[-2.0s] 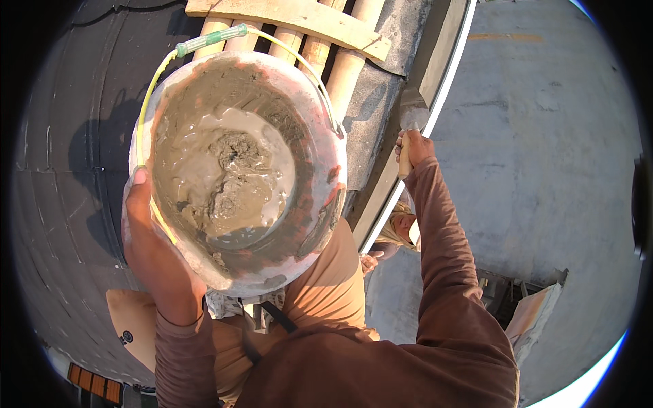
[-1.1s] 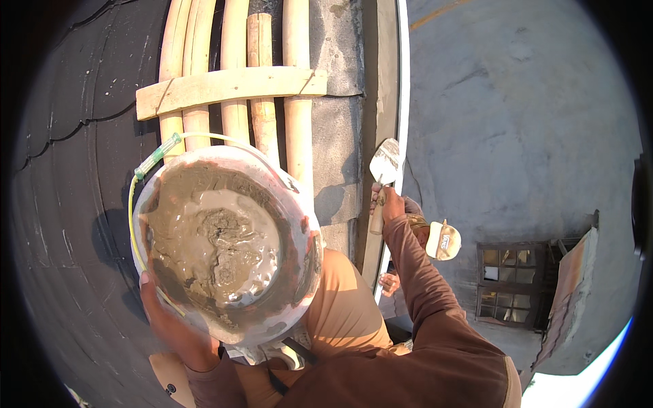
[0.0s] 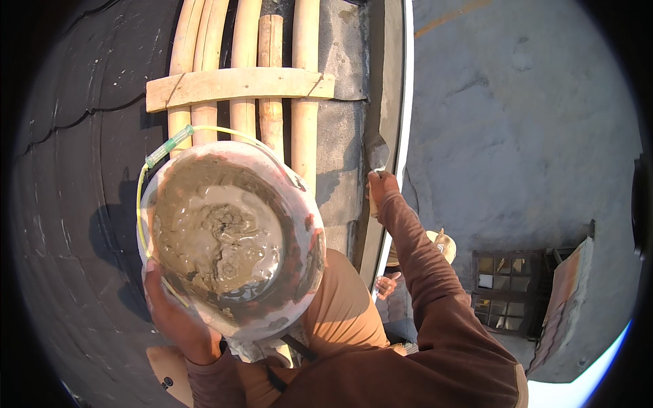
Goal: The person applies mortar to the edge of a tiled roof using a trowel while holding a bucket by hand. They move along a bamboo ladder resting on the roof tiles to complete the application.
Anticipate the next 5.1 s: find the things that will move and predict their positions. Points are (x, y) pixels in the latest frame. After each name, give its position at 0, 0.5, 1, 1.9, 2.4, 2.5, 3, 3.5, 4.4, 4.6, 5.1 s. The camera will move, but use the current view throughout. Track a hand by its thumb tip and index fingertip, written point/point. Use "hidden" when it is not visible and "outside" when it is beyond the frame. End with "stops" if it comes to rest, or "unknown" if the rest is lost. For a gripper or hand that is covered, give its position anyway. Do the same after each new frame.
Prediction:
plastic mortar bucket: (233, 240) (229, 239) (218, 249) (222, 243) (226, 242) (226, 242) (227, 241) (216, 247) (221, 250) (223, 244) (224, 241)
wooden-handled trowel: (377, 160) (384, 137) (299, 220) (325, 164) (370, 147) (371, 165) (377, 154) (381, 176) (225, 224) (282, 180) (366, 132)
right hand: (367, 171)/(365, 176) (379, 153)/(377, 159) (348, 258)/(348, 234) (330, 223)/(337, 208) (360, 163)/(358, 165) (362, 180)/(359, 182) (363, 168)/(362, 173) (373, 224)/(375, 212) (285, 242)/(276, 220) (313, 233)/(319, 208) (359, 157)/(360, 155)

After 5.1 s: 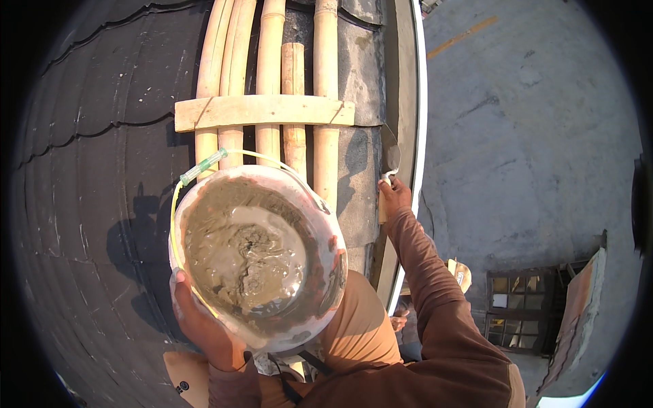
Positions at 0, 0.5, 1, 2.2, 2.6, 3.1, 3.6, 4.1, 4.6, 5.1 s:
plastic mortar bucket: (258, 257) (259, 257) (258, 257) (252, 261) (247, 262) (247, 262) (241, 266) (239, 270) (259, 259) (255, 259)
wooden-handled trowel: (390, 158) (400, 154) (402, 150) (409, 134) (401, 208) (407, 118) (396, 192) (400, 217) (394, 202) (279, 285)
right hand: (383, 182)/(384, 180) (392, 176)/(390, 177) (395, 164)/(392, 170) (411, 149)/(410, 157) (403, 218)/(403, 224) (405, 126)/(405, 133) (403, 199)/(401, 208) (403, 223)/(403, 231) (394, 261)/(398, 244) (340, 270)/(330, 259)

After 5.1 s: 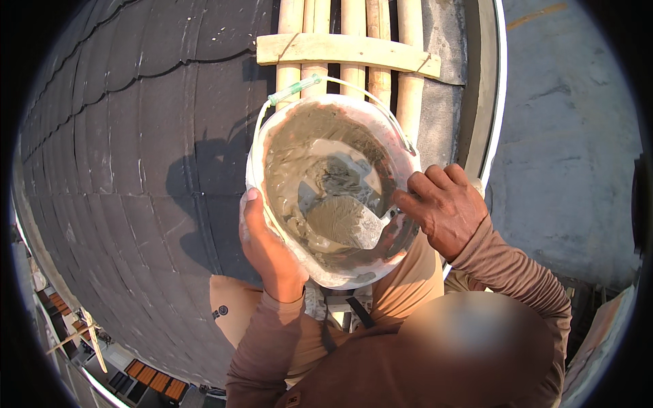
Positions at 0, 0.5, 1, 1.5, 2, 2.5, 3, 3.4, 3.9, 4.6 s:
wooden-handled trowel: (351, 221) (343, 234) (452, 191) (464, 180) (474, 157) (460, 210) (472, 159) (472, 164) (455, 219) (461, 196)
left hand: (251, 195)/(270, 179) (250, 194)/(270, 176) (239, 200)/(260, 177) (238, 208)/(249, 187) (241, 212)/(247, 193) (244, 199)/(263, 182) (247, 196)/(264, 181) (244, 198)/(259, 185) (247, 199)/(259, 186) (253, 209)/(255, 189)
right hand: (416, 214)/(408, 201) (405, 227)/(397, 217) (449, 244)/(458, 234) (449, 195)/(451, 200) (466, 174)/(466, 180) (454, 221)/(453, 227) (471, 172)/(466, 178) (474, 182)/(467, 189) (457, 227)/(453, 233) (456, 208)/(451, 211)

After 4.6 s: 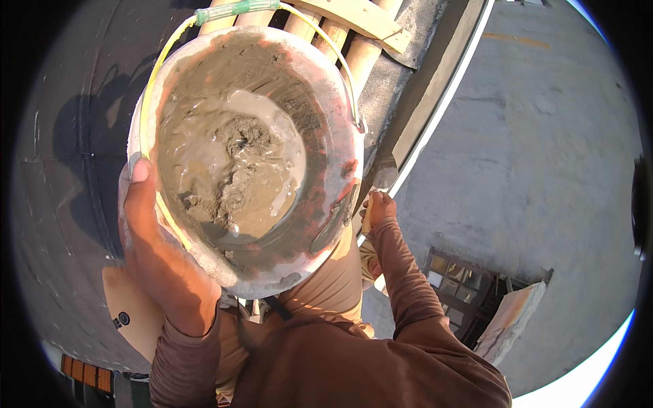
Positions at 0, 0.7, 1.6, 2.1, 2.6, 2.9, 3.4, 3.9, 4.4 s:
wooden-handled trowel: (384, 178) (427, 120) (441, 83) (391, 167) (393, 159) (406, 163) (402, 157) (415, 126) (380, 188)
left hand: (144, 187)/(150, 152) (139, 181)/(156, 157) (152, 195)/(145, 167) (137, 176)/(156, 153) (155, 191)/(155, 157) (145, 183)/(153, 157) (137, 192)/(146, 160) (140, 193)/(146, 160) (145, 183)/(156, 156)
right hand: (376, 189)/(369, 192) (406, 138)/(399, 138) (435, 96)/(426, 98) (386, 179)/(378, 181) (384, 176)/(375, 177) (383, 184)/(379, 183) (384, 180)/(380, 182) (406, 143)/(399, 142) (372, 203)/(365, 205)

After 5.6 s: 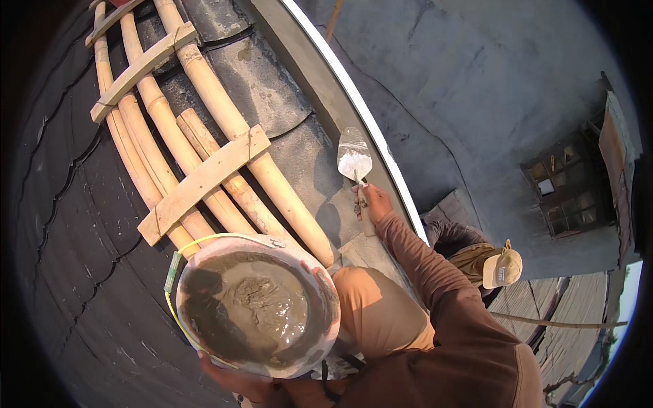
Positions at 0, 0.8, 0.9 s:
plastic mortar bucket: (258, 306) (239, 314) (238, 314)
wooden-handled trowel: (355, 162) (375, 202) (374, 201)
left hand: (203, 355)/(209, 334) (193, 358)/(195, 340) (192, 358)/(194, 340)
right hand: (364, 185)/(354, 192) (373, 225)/(363, 229) (374, 226)/(364, 229)

